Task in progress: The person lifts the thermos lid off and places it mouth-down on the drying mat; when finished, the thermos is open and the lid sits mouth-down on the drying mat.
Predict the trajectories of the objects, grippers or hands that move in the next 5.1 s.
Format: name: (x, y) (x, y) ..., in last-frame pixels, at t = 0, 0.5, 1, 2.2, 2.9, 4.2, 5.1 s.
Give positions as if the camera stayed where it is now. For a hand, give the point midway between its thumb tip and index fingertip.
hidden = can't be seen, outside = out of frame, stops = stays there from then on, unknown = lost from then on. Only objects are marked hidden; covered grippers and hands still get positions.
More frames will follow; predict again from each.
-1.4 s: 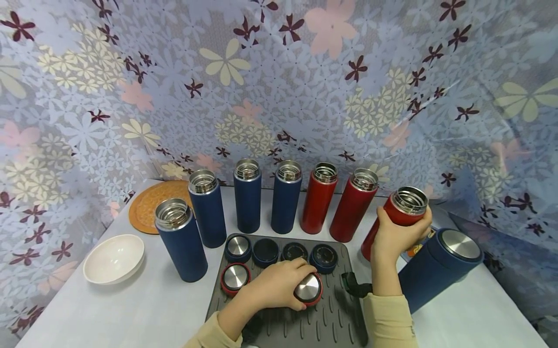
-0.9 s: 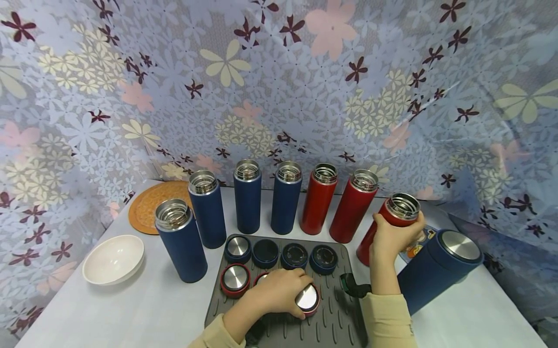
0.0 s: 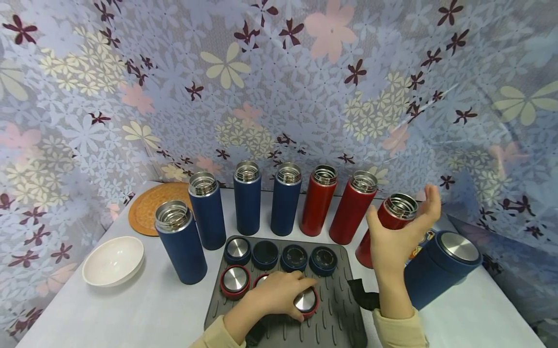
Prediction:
blue thermos: (429, 277) (429, 277) (429, 277) hidden (331, 246) (315, 247) (325, 244)
blue lid with steel top: (456, 252) (456, 252) (456, 252) hidden (271, 240) (264, 241) (268, 243)
left hand: (317, 301) (316, 302) (316, 302) (310, 280) (285, 230) (264, 224) (282, 234)
right hand: (406, 198) (443, 206) (457, 230) unknown

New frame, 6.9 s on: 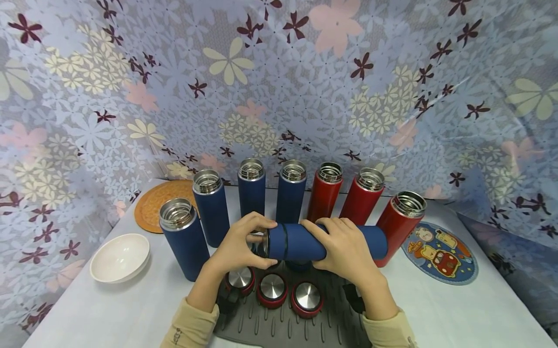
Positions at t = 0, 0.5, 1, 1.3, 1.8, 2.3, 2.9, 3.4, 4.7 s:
left hand: (283, 242) (283, 233) (281, 225) (284, 227) (283, 237) (283, 225) (285, 234) (284, 222) (284, 233)

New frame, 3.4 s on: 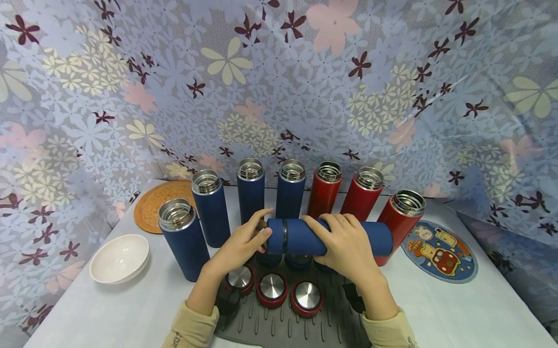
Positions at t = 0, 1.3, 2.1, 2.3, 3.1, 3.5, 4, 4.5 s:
blue thermos: (337, 238) (338, 238) (339, 234) (334, 223) (412, 259) stops
blue lid with steel top: (275, 236) (275, 235) (266, 229) (265, 230) (268, 234) (280, 240) (346, 289) (348, 300)
left hand: (283, 221) (283, 233) (277, 217) (278, 217) (281, 222) (298, 234) (357, 287) (360, 302)
right hand: (315, 236) (315, 236) (323, 230) (339, 224) (417, 244) stops

